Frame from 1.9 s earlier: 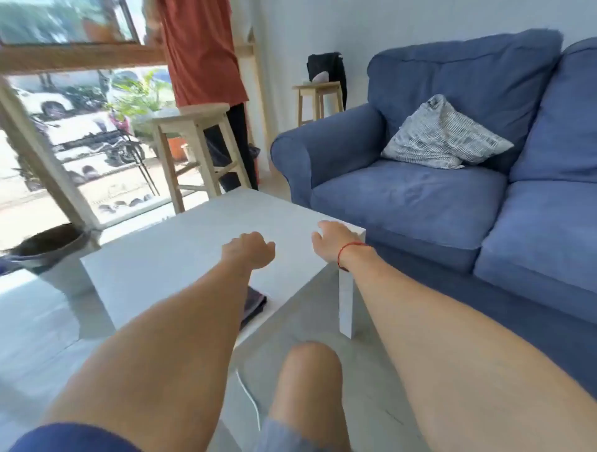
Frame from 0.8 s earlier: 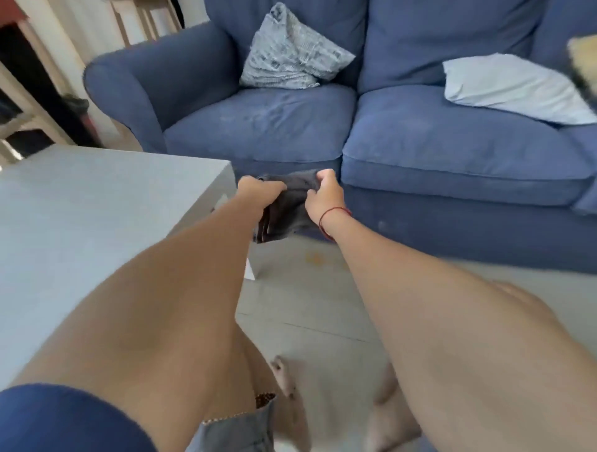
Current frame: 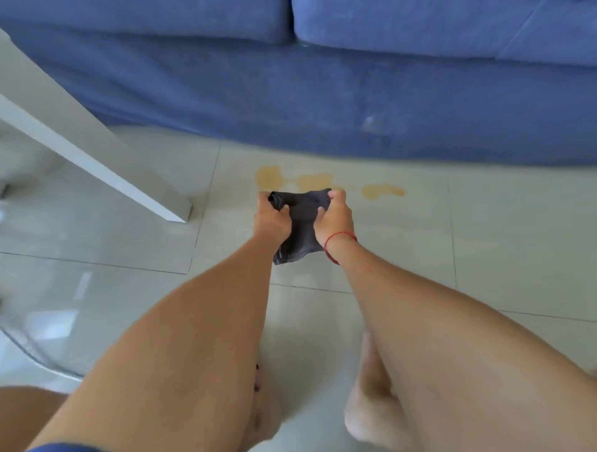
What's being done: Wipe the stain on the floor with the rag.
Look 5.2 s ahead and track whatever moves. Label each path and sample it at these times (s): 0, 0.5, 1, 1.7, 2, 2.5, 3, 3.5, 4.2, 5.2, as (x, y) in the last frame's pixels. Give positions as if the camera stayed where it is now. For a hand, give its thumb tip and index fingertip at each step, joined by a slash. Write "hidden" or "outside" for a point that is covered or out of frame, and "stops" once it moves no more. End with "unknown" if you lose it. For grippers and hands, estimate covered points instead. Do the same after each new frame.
dark gray folded rag: (302, 224) (304, 232) (304, 207) (315, 209) (289, 201) (315, 196) (299, 207) (273, 187) (278, 184) (330, 191)
left hand: (282, 207)/(275, 200) (255, 214)/(237, 200) (242, 200)/(226, 184) (242, 201)/(226, 184) (242, 200)/(226, 183) (232, 198)/(220, 182) (233, 197)/(220, 181) (231, 198)/(220, 181) (230, 199)/(220, 181) (280, 198)/(272, 179)
right hand: (326, 208)/(329, 196) (281, 229)/(294, 208) (283, 204)/(290, 186) (293, 208)/(300, 188) (265, 202)/(273, 183) (294, 194)/(301, 175) (281, 212)/(280, 197) (250, 190)/(251, 171) (256, 186)/(258, 166) (307, 190)/(315, 170)

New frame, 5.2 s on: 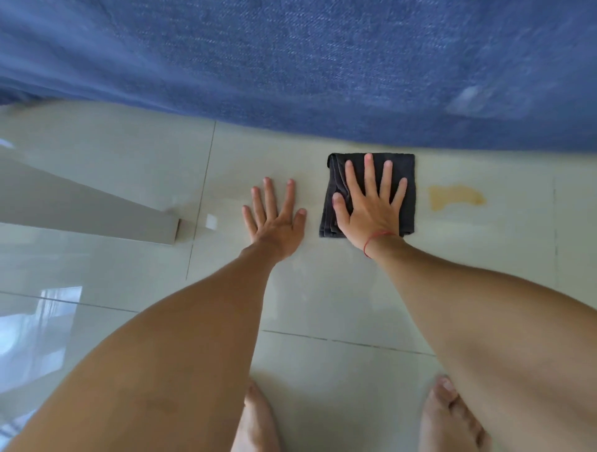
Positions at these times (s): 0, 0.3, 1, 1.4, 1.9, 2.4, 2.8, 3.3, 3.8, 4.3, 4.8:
dark gray folded rag: (369, 194) (380, 234) (401, 210) (467, 233) (409, 225) (461, 210) (402, 200) (476, 231) (366, 205) (430, 217) (316, 205)
left hand: (300, 209)/(289, 179) (302, 208)/(288, 179) (347, 203)/(330, 171) (345, 204)/(330, 174) (347, 204)/(331, 173) (346, 204)/(331, 174) (342, 202)/(332, 173) (307, 207)/(289, 177) (307, 206)/(290, 176) (260, 206)/(245, 181) (257, 205)/(243, 179)
right hand: (339, 196)/(351, 165) (355, 242)/(355, 212) (372, 210)/(380, 181) (443, 225)/(458, 197) (382, 230)/(385, 201) (431, 200)/(455, 174) (373, 202)/(377, 173) (443, 224)/(467, 195) (334, 209)/(341, 179) (402, 209)/(417, 181) (287, 212)/(291, 180)

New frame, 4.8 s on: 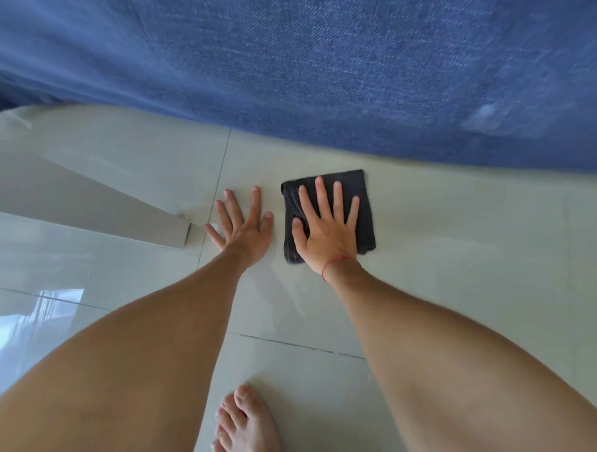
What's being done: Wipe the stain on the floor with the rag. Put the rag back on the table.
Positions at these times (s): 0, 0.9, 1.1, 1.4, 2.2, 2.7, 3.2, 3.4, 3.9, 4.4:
dark gray folded rag: (327, 215) (301, 215) (320, 235) (423, 233) (360, 216) (359, 218) (350, 299) (373, 251) hidden hidden
left hand: (268, 212)/(255, 187) (246, 219)/(238, 193) (251, 213)/(237, 190) (282, 216)/(266, 190) (312, 191)/(295, 193) (346, 207)/(318, 198) (327, 292)/(318, 284) (341, 227)/(325, 219) unknown
right hand: (298, 221)/(303, 190) (271, 224)/(275, 192) (301, 249)/(295, 220) (398, 230)/(412, 200) (380, 198)/(412, 195) (378, 201)/(397, 209) (374, 269)/(388, 265) (436, 206)/(442, 202) unknown

